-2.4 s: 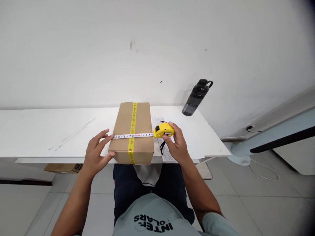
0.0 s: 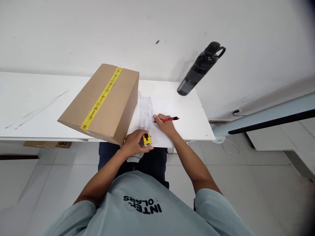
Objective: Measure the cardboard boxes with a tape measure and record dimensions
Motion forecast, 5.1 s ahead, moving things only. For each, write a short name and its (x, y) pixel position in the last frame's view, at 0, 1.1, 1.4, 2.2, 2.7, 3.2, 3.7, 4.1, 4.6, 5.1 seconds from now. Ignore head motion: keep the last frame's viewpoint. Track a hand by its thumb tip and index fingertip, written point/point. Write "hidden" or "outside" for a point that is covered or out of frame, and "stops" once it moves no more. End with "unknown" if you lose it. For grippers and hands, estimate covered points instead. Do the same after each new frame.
yellow tape measure: (146, 140) (147, 141) (147, 140) (147, 141) (146, 142) (146, 141) (142, 165) (115, 166) (110, 164) (142, 135)
red and black pen: (168, 119) (166, 120) (166, 120) (167, 118) (167, 119) (170, 118) (147, 107) (141, 101) stops
left hand: (151, 148)/(148, 133) (151, 149)/(148, 134) (151, 149)/(148, 134) (151, 150)/(149, 135) (150, 149)/(148, 135) (149, 149)/(148, 135) (146, 181)/(147, 152) (121, 190)/(108, 150) (87, 173)/(91, 170) (52, 116)/(61, 104)
right hand: (154, 115)/(157, 122) (153, 116)/(158, 124) (154, 116)/(159, 124) (154, 116)/(159, 123) (154, 116)/(162, 123) (158, 112)/(159, 120) (154, 106)/(154, 100) (117, 180)/(113, 162) (106, 172)/(110, 153) (131, 140)/(142, 123)

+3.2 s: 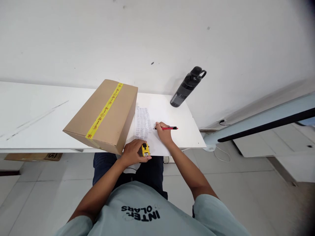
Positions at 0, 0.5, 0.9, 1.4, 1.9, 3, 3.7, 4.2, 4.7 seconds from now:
yellow tape measure: (145, 150) (142, 173) (119, 173) (114, 171) (143, 143) (136, 157) (145, 166) (154, 148) (159, 151)
cardboard box with yellow tape: (104, 116) (104, 116) (104, 116) (104, 116) (104, 116) (104, 116) (98, 118) (87, 129) (96, 126)
red and black pen: (166, 128) (146, 117) (143, 110) stops
left hand: (148, 157)/(146, 143) (146, 190)/(147, 160) (125, 198)/(114, 156) (91, 181)/(98, 176) (56, 125)/(67, 114) (108, 169)/(108, 174) (126, 147)/(119, 131) (28, 156)/(37, 145) (94, 165)/(60, 162)
right hand: (155, 122)/(156, 129) (151, 117)/(151, 111) (122, 186)/(116, 170) (110, 180)/(114, 161) (133, 148)/(144, 132) (133, 159)/(139, 140) (144, 165)/(144, 159) (153, 147)/(152, 145) (159, 154)/(156, 142)

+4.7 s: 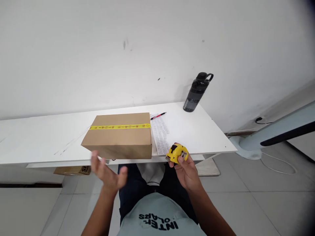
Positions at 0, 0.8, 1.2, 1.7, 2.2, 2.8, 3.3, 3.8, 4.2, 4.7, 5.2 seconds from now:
yellow tape measure: (178, 153) (175, 142) (167, 135) (167, 134) (177, 138) (159, 169) (158, 167) (161, 193) (143, 193) (132, 175) (159, 146)
cardboard box with yellow tape: (120, 136) (120, 136) (120, 136) (120, 136) (120, 136) (120, 136) (126, 137) (124, 145) (130, 142) (127, 136) (127, 136)
left hand: (124, 164)/(105, 158) (61, 154)/(58, 144) (85, 147)/(87, 136) (91, 146)/(87, 137) (84, 159)/(81, 155) (123, 162)/(115, 152) (99, 164)/(98, 155) (87, 147)/(95, 141) (94, 124)/(98, 125) (132, 197)/(128, 184) (85, 180)/(90, 169)
right hand: (178, 155)/(174, 146) (173, 148)/(180, 134) (166, 140)/(173, 126) (166, 140)/(172, 124) (179, 142)/(187, 125) (163, 169)/(168, 148) (159, 170)/(157, 152) (169, 205)/(152, 166) (148, 206)/(138, 171) (134, 184)/(128, 159) (154, 155)/(160, 134)

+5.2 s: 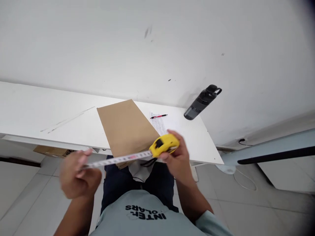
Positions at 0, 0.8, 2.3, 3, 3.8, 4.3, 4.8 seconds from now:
yellow tape measure: (164, 146) (165, 125) (161, 161) (162, 152) (164, 151) stops
red and black pen: (158, 116) (158, 116) (158, 116) (176, 126) (181, 132) stops
left hand: (80, 165)/(86, 155) (116, 170)/(117, 156) (168, 172)/(166, 154) (170, 161)/(167, 147) stops
right hand: (158, 153)/(166, 134) (163, 129)/(164, 117) (182, 143)/(171, 153) (167, 119)/(167, 120) (169, 129)/(175, 135) stops

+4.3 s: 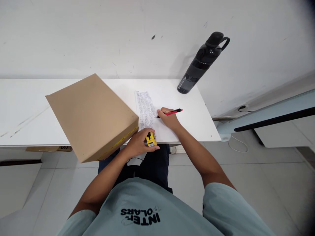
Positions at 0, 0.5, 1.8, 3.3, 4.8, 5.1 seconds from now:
yellow tape measure: (150, 140) (151, 139) (151, 140) (148, 160) (134, 119) (121, 121)
red and black pen: (170, 113) (170, 114) (170, 113) (117, 136) stops
left hand: (158, 148)/(155, 133) (158, 148)/(155, 133) (159, 149)/(155, 134) (157, 167)/(154, 146) (14, 163)/(20, 155) (43, 174)/(46, 154)
right hand: (156, 111)/(164, 117) (156, 111)/(164, 117) (160, 110)/(165, 117) (157, 150)/(154, 140) (137, 124)/(142, 105) (124, 126)/(126, 108)

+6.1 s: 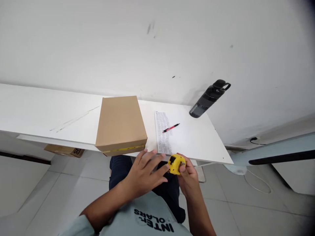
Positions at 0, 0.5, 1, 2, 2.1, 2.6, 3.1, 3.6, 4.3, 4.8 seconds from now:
yellow tape measure: (176, 164) (172, 168) (170, 163) (164, 109) (160, 111) (161, 113) (150, 155) (147, 145) (150, 171) (129, 181)
cardboard box with yellow tape: (121, 125) (116, 125) (122, 121) (119, 122) (119, 122) (119, 122) (119, 122) (119, 122) (127, 125) (135, 130)
left hand: (164, 175)/(166, 164) (137, 141)/(131, 128) (103, 140)/(108, 126) (61, 130)/(60, 126) (73, 132)/(72, 128) (89, 139)/(89, 133) (144, 165)/(146, 157) (94, 141)/(83, 131) (93, 120)/(90, 113) (120, 92)/(117, 88)
right hand: (180, 166)/(176, 156) (177, 168)/(171, 167) (173, 165)/(168, 158) (168, 111)/(167, 102) (164, 111)/(162, 102) (166, 114)/(164, 106) (155, 155)/(151, 146) (148, 145)/(153, 133) (153, 174)/(150, 159) (132, 191)/(129, 168)

